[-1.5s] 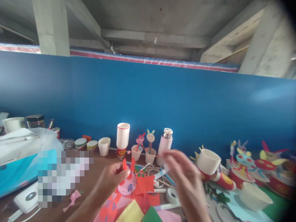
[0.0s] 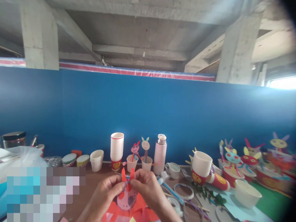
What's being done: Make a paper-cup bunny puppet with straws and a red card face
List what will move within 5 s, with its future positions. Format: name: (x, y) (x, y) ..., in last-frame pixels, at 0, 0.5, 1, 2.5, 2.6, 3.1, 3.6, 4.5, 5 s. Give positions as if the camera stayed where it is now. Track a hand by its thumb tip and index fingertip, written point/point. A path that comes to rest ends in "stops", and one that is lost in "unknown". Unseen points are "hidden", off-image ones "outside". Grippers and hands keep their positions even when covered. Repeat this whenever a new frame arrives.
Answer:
pink paper bunny face: (127, 197) (125, 199) (125, 200) (123, 199) (123, 199) (122, 197) (127, 186) (128, 180) (127, 181)
red paper bunny ear: (132, 175) (131, 175) (130, 177) (128, 175) (128, 175) (127, 174) (133, 168) (137, 166) (137, 166)
left hand: (130, 181)/(128, 187) (128, 181)/(128, 185) (128, 180)/(126, 188) (128, 183)/(126, 188) (128, 182)/(126, 188) (126, 180)/(126, 186) (117, 170)/(121, 174) (121, 173)/(123, 179) (124, 176)/(124, 181)
right hand: (132, 182)/(132, 184) (130, 182)/(130, 185) (129, 183)/(129, 186) (128, 184)/(128, 189) (127, 184)/(127, 189) (127, 181)/(126, 188) (132, 175)/(132, 181) (136, 171)/(134, 178) (135, 172)/(134, 178)

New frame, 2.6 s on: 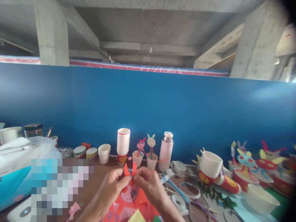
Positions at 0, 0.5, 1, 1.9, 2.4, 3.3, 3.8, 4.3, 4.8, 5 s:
pink paper bunny face: (130, 191) (129, 189) (133, 179) (134, 174) (133, 174) (133, 175) (131, 181) stops
red paper bunny ear: (134, 169) (133, 168) (139, 162) (143, 160) (143, 161) (143, 161) (139, 164) (138, 165) (140, 166) (142, 165)
left hand: (134, 175)/(132, 181) (133, 174)/(133, 179) (124, 163)/(127, 167) (128, 167)/(129, 172) (130, 169)/(131, 174) (131, 171)/(129, 177) (133, 170)/(133, 174) (134, 171)/(133, 177) stops
right hand: (134, 177)/(134, 182) (133, 174)/(132, 181) (138, 169)/(139, 175) (142, 166)/(140, 172) (141, 166)/(140, 172) (143, 166)/(142, 173) (138, 169)/(136, 177) (139, 171)/(138, 177) (142, 170)/(142, 176) (144, 168)/(143, 174)

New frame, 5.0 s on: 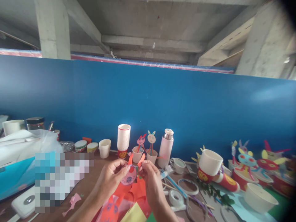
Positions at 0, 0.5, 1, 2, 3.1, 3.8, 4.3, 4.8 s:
pink paper bunny face: (129, 175) (127, 177) (129, 171) (138, 194) (138, 189) (134, 176) (135, 178) (136, 179)
red paper bunny ear: (141, 160) (133, 164) (145, 157) (141, 167) (138, 167) (130, 159) (132, 160) (132, 162)
left hand: (132, 165)/(131, 170) (132, 165)/(134, 163) (128, 163)/(128, 167) (141, 180)/(135, 182) (141, 177)/(137, 182) (133, 167)/(132, 171) (135, 168)/(133, 173) (135, 168)/(134, 176)
right hand: (143, 163)/(142, 169) (135, 168)/(134, 174) (146, 161)/(144, 166) (143, 168)/(144, 175) (140, 171)/(141, 176) (143, 162)/(140, 167) (135, 167)/(133, 169) (135, 168)/(134, 170)

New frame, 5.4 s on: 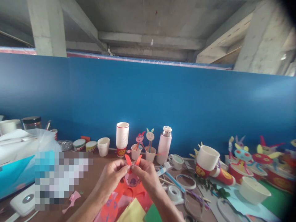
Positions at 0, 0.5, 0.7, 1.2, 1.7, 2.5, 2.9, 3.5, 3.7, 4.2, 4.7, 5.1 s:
pink paper bunny face: (133, 177) (129, 173) (130, 174) (131, 174) (131, 175) (133, 177) (132, 177) (131, 176) (131, 175) (131, 178) stops
left hand: (132, 165)/(130, 171) (126, 163)/(124, 170) (128, 163)/(126, 170) (129, 163)/(129, 169) (130, 164)/(128, 170) (131, 166)/(130, 171) (131, 167)/(129, 174) (129, 167)/(126, 173) (128, 166)/(126, 172) (129, 167)/(127, 174) (128, 167)/(127, 172) (129, 169)/(126, 176)
right hand: (131, 166)/(129, 168) (137, 161)/(135, 167) (134, 162)/(135, 168) (135, 162)/(135, 169) (135, 162)/(135, 168) (132, 166)/(131, 169) (132, 166)/(129, 168) (135, 161)/(132, 168) (136, 161)/(134, 171) (130, 169)/(128, 169) (130, 170)/(126, 169) (130, 170)/(130, 172)

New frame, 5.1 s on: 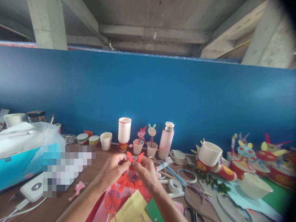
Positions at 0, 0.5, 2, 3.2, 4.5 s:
pink paper bunny face: (134, 172) (133, 171) (132, 170) (124, 176) (123, 177)
red paper bunny ear: (130, 156) (129, 155) (129, 157) (120, 162) (119, 162)
left hand: (131, 162)/(129, 169) (131, 160)/(128, 167) (131, 160)/(128, 166) (122, 167)/(117, 174) (121, 168)/(117, 175)
right hand: (133, 163)/(133, 165) (132, 161)/(130, 164) (133, 162)/(131, 165) (124, 169)/(124, 174) (124, 168)/(123, 174)

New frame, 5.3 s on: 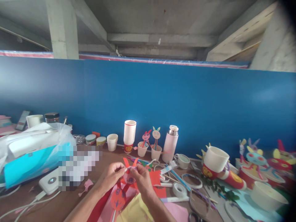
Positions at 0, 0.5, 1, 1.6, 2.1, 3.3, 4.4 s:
pink paper bunny face: (129, 176) (132, 172) (128, 166) (129, 165) (127, 166) (126, 167) (131, 162)
red paper bunny ear: (126, 162) (128, 159) (123, 155) (124, 153) (123, 155) (123, 154) (129, 150)
left hand: (127, 167)/(124, 174) (127, 167)/(125, 174) (123, 164)/(122, 170) (124, 164)/(123, 169) (122, 166)/(121, 172) (121, 166)/(122, 173) (118, 169)/(113, 181)
right hand: (131, 167)/(131, 173) (133, 165)/(131, 168) (134, 165)/(133, 172) (135, 165)/(134, 171) (133, 167)/(132, 172) (132, 167)/(132, 173) (137, 165)/(136, 170)

